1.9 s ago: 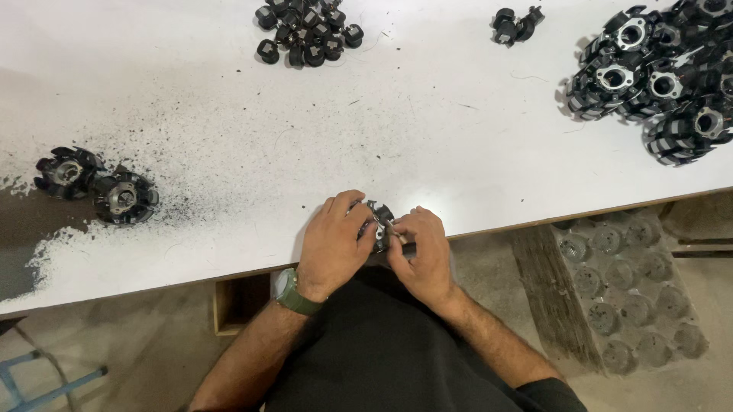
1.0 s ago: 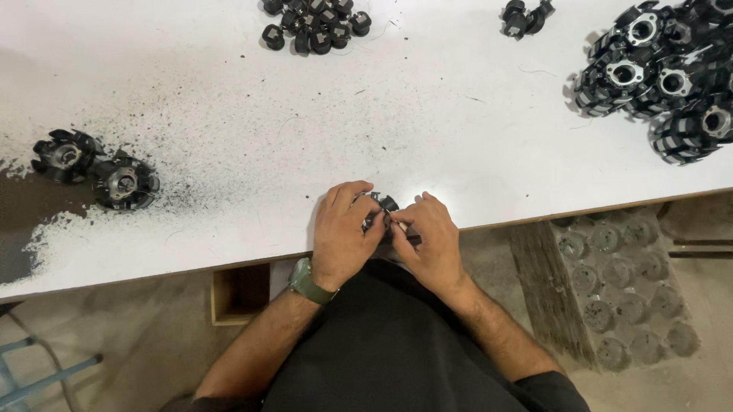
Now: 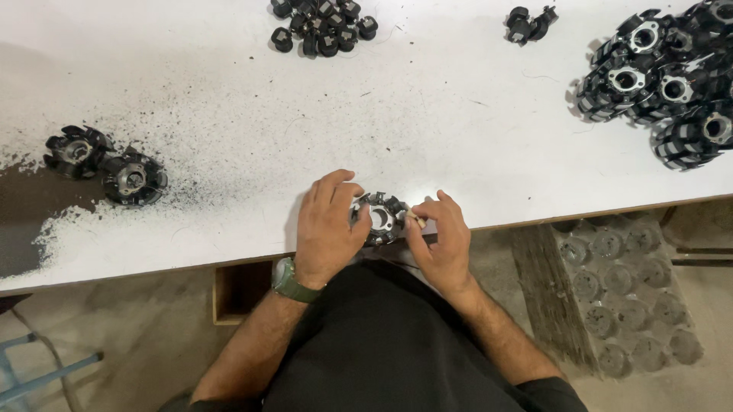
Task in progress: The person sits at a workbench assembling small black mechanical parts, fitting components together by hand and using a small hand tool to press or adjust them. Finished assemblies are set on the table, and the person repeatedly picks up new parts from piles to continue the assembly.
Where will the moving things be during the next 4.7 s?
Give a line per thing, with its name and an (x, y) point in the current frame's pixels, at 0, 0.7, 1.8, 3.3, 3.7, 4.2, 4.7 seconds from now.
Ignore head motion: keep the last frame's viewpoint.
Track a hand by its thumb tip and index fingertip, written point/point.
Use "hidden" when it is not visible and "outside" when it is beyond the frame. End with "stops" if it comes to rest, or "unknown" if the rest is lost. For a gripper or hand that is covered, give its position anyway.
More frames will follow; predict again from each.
small blade with taped handle: (416, 219) (403, 213) (396, 224) (450, 183) (431, 203) (403, 217) (391, 226)
black stator with metal hub: (379, 217) (382, 220) (382, 221) (445, 154) stops
black stator with metal hub: (134, 179) (134, 179) (134, 179) (331, 206) (365, 219) stops
left hand: (364, 211)/(358, 194) (373, 219)/(376, 210) (370, 222)/(370, 211) (348, 230)/(325, 161) (371, 255)/(380, 204) (366, 224)/(361, 205) (365, 221)/(365, 212)
right hand: (410, 219)/(416, 210) (397, 216)/(399, 208) (391, 230)/(391, 218) (443, 184)/(448, 176) (429, 208)/(436, 198) (401, 222)/(407, 211) (385, 230)/(389, 217)

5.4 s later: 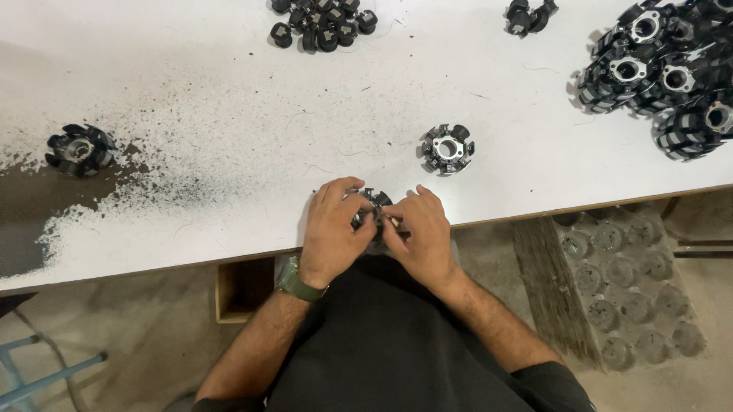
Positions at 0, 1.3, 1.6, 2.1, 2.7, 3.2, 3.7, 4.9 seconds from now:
small blade with taped handle: (392, 220) (405, 212) (401, 209) (398, 211) (391, 220) (391, 219) (396, 214) (450, 191)
black stator with metal hub: (370, 214) (369, 213) (369, 215) (368, 215) (372, 217) (374, 218) (379, 214) (464, 153)
black stator with metal hub: (79, 150) (79, 150) (79, 150) (79, 150) (79, 150) (79, 150) (79, 150) (344, 195)
left hand: (369, 217)/(366, 209) (363, 209)/(355, 186) (363, 200)/(363, 193) (357, 207)/(357, 198) (362, 205)/(360, 199) (361, 217)/(359, 202) (371, 219)/(367, 205) (362, 226)/(335, 167)
right hand: (387, 222)/(388, 213) (397, 214)/(403, 207) (394, 210)/(400, 203) (389, 210)/(395, 202) (383, 224)/(387, 212) (385, 225)/(387, 215) (391, 214)/(392, 205) (448, 198)/(456, 187)

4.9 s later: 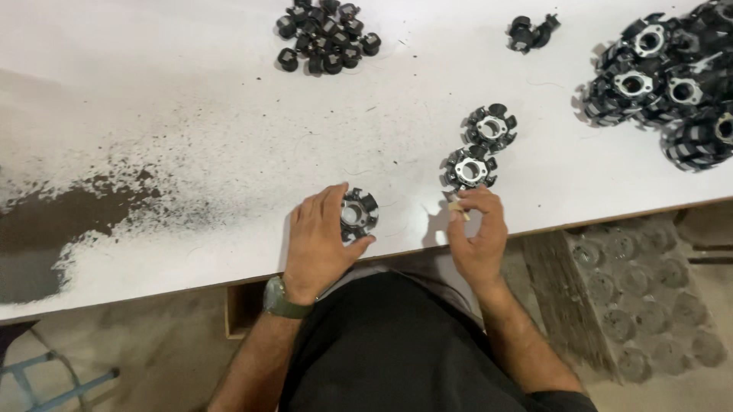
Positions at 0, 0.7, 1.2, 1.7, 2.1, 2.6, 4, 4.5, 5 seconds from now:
small blade with taped handle: (457, 207) (414, 218) (399, 233) (397, 231) (394, 230) (398, 229) (400, 218) (398, 230) (394, 234)
black stator with metal hub: (352, 214) (367, 224) (372, 228) (373, 227) (371, 226) (374, 226) (376, 228) stops
left hand: (370, 243)/(342, 185) (351, 212)/(350, 198) (371, 228)/(368, 218) (370, 226)/(368, 217) (373, 229)/(370, 222) (375, 223)/(369, 223) (373, 225)/(372, 215) (370, 219)/(368, 210) (368, 230)/(366, 218)
right hand: (455, 214)/(463, 203) (414, 228)/(420, 217) (392, 236)/(395, 223) (392, 235)/(392, 222) (390, 233)/(388, 221) (392, 231)/(392, 220) (392, 219)/(393, 208) (390, 233)/(389, 219) (385, 235)/(386, 224)

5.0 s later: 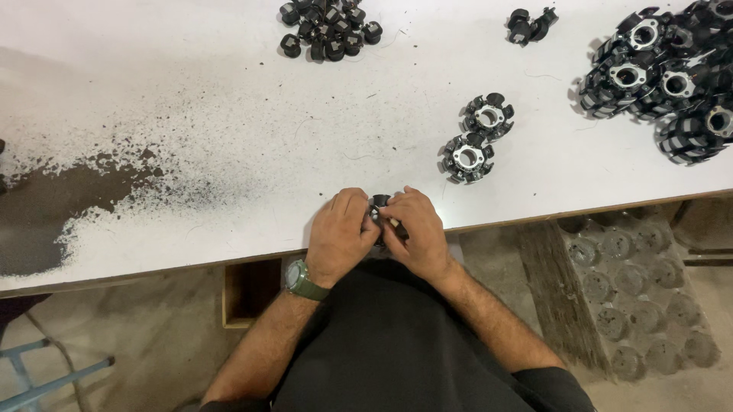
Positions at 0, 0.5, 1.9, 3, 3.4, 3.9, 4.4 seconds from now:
small blade with taped handle: (392, 221) (467, 193) (621, 219) (649, 222) (530, 156) (313, 157) (323, 185)
black stator with metal hub: (377, 219) (382, 218) (600, 182) (651, 122) stops
bunch of small black coils: hidden hidden hidden hidden outside outside (144, 124)
left hand: (366, 217)/(364, 204) (397, 234)/(367, 183) (565, 217)/(627, 182) (498, 208)/(504, 165) (288, 254)/(276, 233) outside (186, 129)/(182, 101)
right hand: (382, 222)/(383, 210) (458, 190)/(465, 182) (620, 224)/(632, 224) (647, 226)/(654, 231) (528, 162)/(535, 161) (318, 164)/(302, 140) (323, 192)/(317, 181)

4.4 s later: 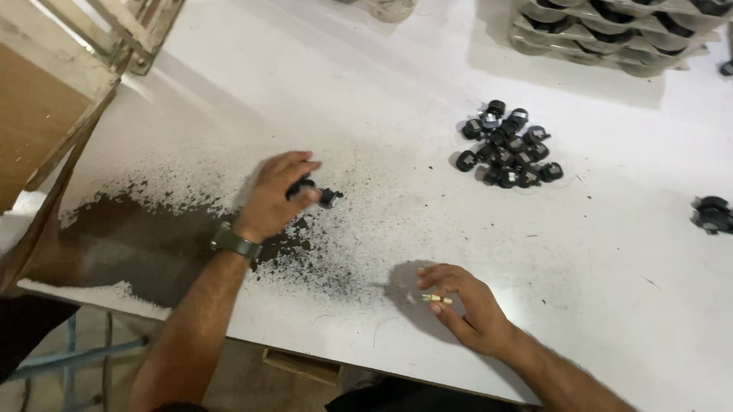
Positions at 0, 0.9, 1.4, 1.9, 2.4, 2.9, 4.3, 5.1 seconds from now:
small blade with taped handle: (435, 299) (566, 342) (510, 342) (496, 345) (509, 373) (490, 385) (489, 386) (488, 395)
bunch of small black coils: (298, 187) (469, 283) (482, 300) stops
small black coil: (328, 198) (493, 281) (504, 286) stops
left hand: (323, 193)/(325, 161) (453, 322)/(470, 313) (467, 370)/(479, 344) (463, 368)/(479, 362) (478, 376)/(473, 361) (469, 375)/(474, 368) (483, 380)/(485, 375) (472, 374)/(474, 366)
right hand: (431, 304)/(431, 293) (564, 349)/(572, 349) (495, 380)/(504, 356) (471, 373)/(489, 354) (496, 384)/(509, 379) (483, 390)/(494, 386) (483, 391)/(493, 389) (482, 394)/(493, 398)

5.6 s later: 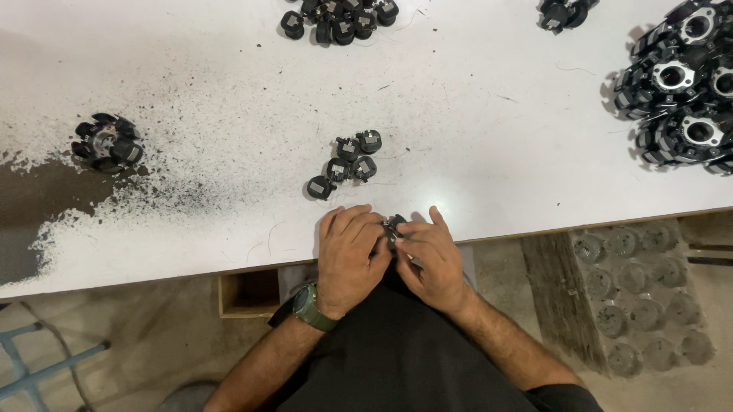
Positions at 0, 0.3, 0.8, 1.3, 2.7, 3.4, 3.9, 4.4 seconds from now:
small blade with taped handle: (403, 252) (418, 228) (409, 214) (408, 215) (427, 232) (411, 206) stops
small black coil: (395, 225) (399, 225) (403, 225) (406, 229) (410, 213) outside stops
small black coil: (320, 187) (320, 187) (320, 187) (320, 187) (320, 187) (371, 243) (395, 224) (396, 224)
left hand: (383, 241)/(382, 234) (378, 238)/(376, 218) (377, 237)/(377, 227) (386, 232)/(383, 224) (388, 241)/(382, 237) (363, 250)/(373, 222) (323, 226)/(321, 220) (391, 243)/(400, 217)
right hand: (399, 249)/(401, 245) (417, 239)/(411, 233) (394, 241)/(405, 220) (393, 245)/(403, 224) (422, 222)/(425, 215) (409, 244)/(405, 221) (394, 240)/(406, 215) (400, 236)/(410, 213)

